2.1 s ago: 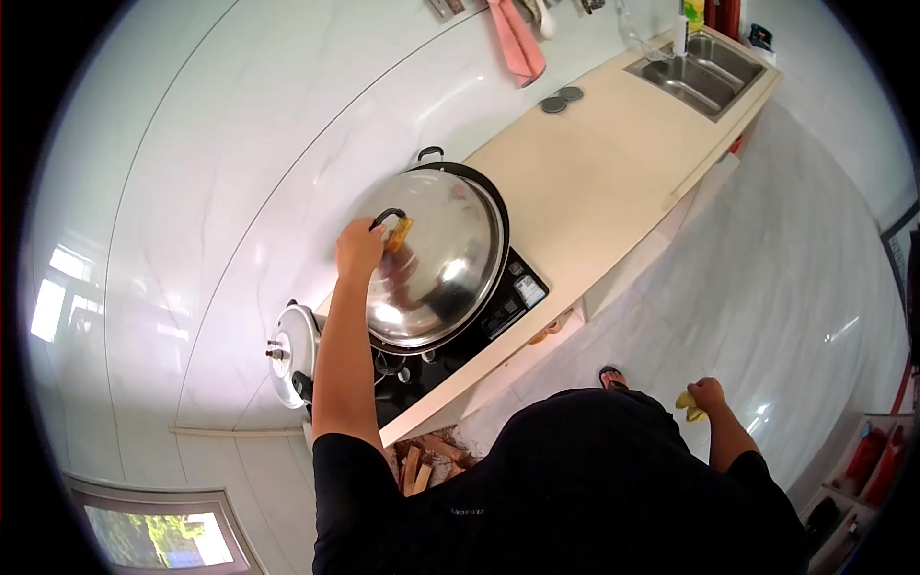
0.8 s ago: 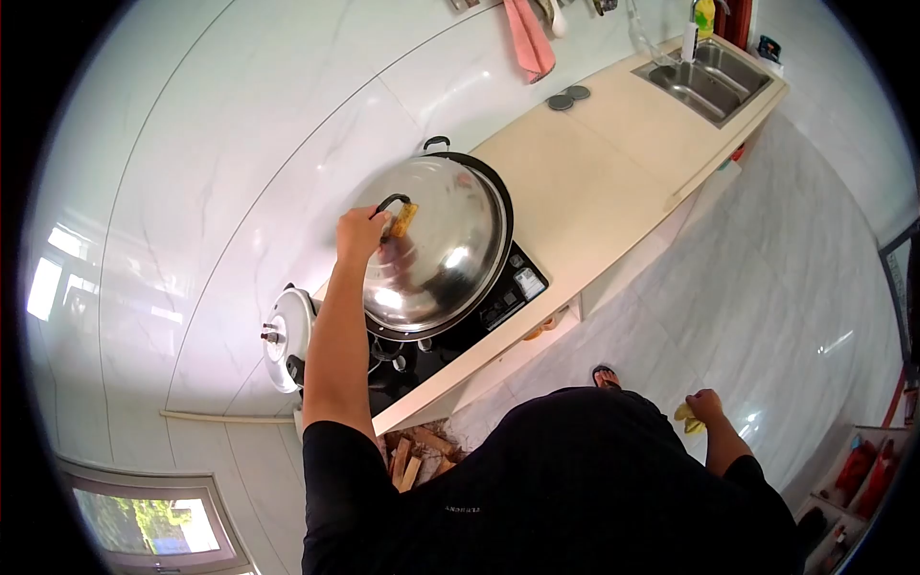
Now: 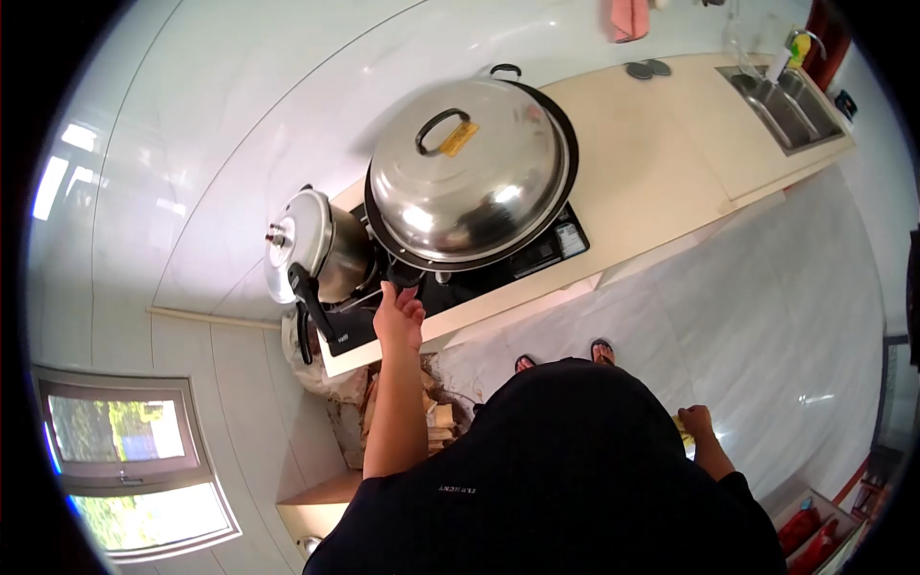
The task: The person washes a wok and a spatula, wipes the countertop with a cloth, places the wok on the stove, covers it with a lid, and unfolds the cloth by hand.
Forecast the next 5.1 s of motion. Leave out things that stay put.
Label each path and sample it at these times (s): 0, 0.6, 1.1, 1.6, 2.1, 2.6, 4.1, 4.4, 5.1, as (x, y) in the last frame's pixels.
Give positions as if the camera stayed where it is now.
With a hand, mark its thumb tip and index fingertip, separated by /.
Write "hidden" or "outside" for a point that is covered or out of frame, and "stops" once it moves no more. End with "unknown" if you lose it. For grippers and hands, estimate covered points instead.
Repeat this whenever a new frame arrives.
yellow cloth: (683, 430) (679, 395) (683, 403) (684, 405) (682, 400) (687, 422) (686, 329) (630, 334) (469, 546)
left hand: (384, 281)/(390, 280) (392, 279)/(407, 276) (388, 279)/(401, 275) (387, 285)/(394, 281) (432, 130)/(424, 110) (440, 125)/(440, 114) (493, 479)/(491, 476) (541, 508)/(539, 506) (475, 545)/(478, 529)
right hand: (681, 409)/(685, 417) (678, 376)/(684, 381) (683, 382)/(689, 387) (683, 386)/(689, 391) (682, 380)/(688, 384) (684, 402)/(688, 407) (674, 328)/(680, 326) (613, 328)/(620, 329) (460, 557)/(459, 551)

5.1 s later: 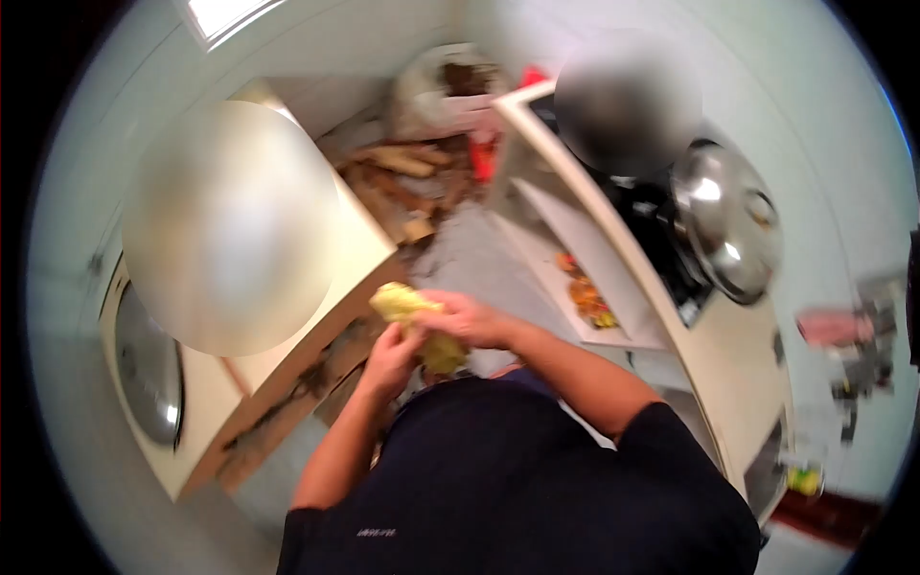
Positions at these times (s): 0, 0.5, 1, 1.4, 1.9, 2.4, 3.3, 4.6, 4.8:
yellow cloth: (417, 319) (350, 382) (390, 440) (404, 453) (421, 458) (546, 410) (605, 447) (589, 539) (590, 545)
small wooden chair: (349, 402) (349, 402) (349, 402) (349, 402) (349, 402) (349, 402) (349, 402) (378, 483) (380, 486)
left hand: (417, 326)/(427, 319) (352, 385)/(349, 390) (393, 445)/(398, 454) (413, 456)/(420, 461) (415, 458)/(421, 460) (552, 410)/(562, 413) (605, 453)/(609, 447) (590, 543)/(592, 537) (594, 549)/(596, 543)
right hand: (420, 316)/(409, 310) (458, 268)/(466, 262) (395, 235)/(371, 232) (403, 191)/(406, 186) (295, 182)/(289, 168) (332, 229)/(343, 224) (406, 451)/(396, 445) (408, 534)/(398, 528) (414, 536)/(408, 531)

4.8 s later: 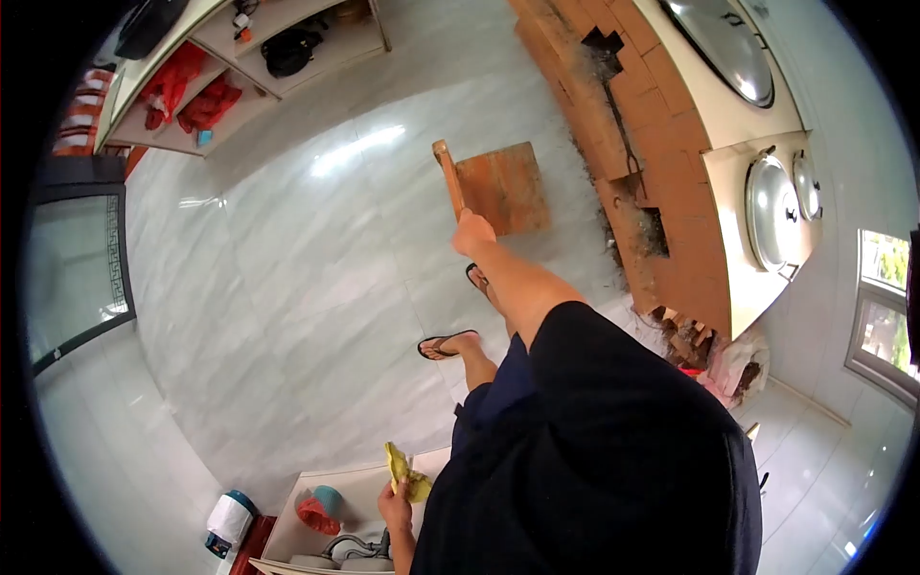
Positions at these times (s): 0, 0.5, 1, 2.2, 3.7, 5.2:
yellow cloth: (405, 473) (388, 472) (305, 481) (173, 435) outside outside
small wooden chair: (489, 188) (478, 188) (489, 208) (489, 208) (489, 208) hidden
left hand: (404, 480)/(406, 478) (389, 481)/(387, 477) (299, 503)/(286, 487) (176, 460)/(175, 456) outside outside
right hand: (464, 233)/(467, 225) (428, 219)/(438, 201) (282, 504)/(260, 480) (153, 430)/(150, 430) outside outside

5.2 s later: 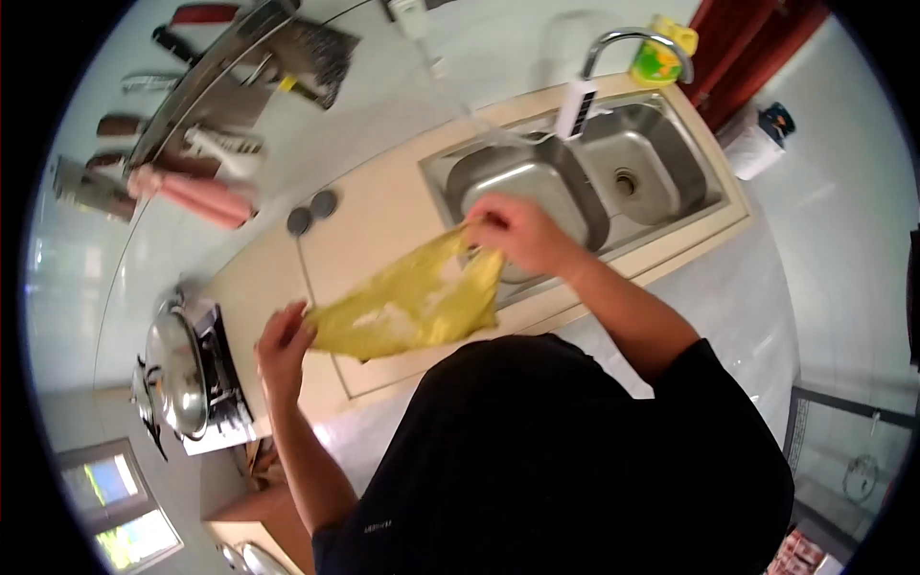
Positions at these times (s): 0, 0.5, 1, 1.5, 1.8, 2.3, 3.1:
yellow cloth: (411, 302) (483, 226) (645, 44) (638, 64) (638, 64) (636, 55) (624, 62)
left hand: (310, 327)/(303, 305) (361, 235)/(356, 204) outside (527, 236)/(529, 223) (511, 275)/(515, 263) (484, 304)/(484, 293) (463, 298)/(462, 287)
right hand: (469, 238)/(473, 232) (571, 167)/(571, 159) (729, 24)/(725, 25) (712, 248)/(709, 253) (710, 194)/(711, 194) (685, 41)/(686, 41) (667, 52)/(679, 60)

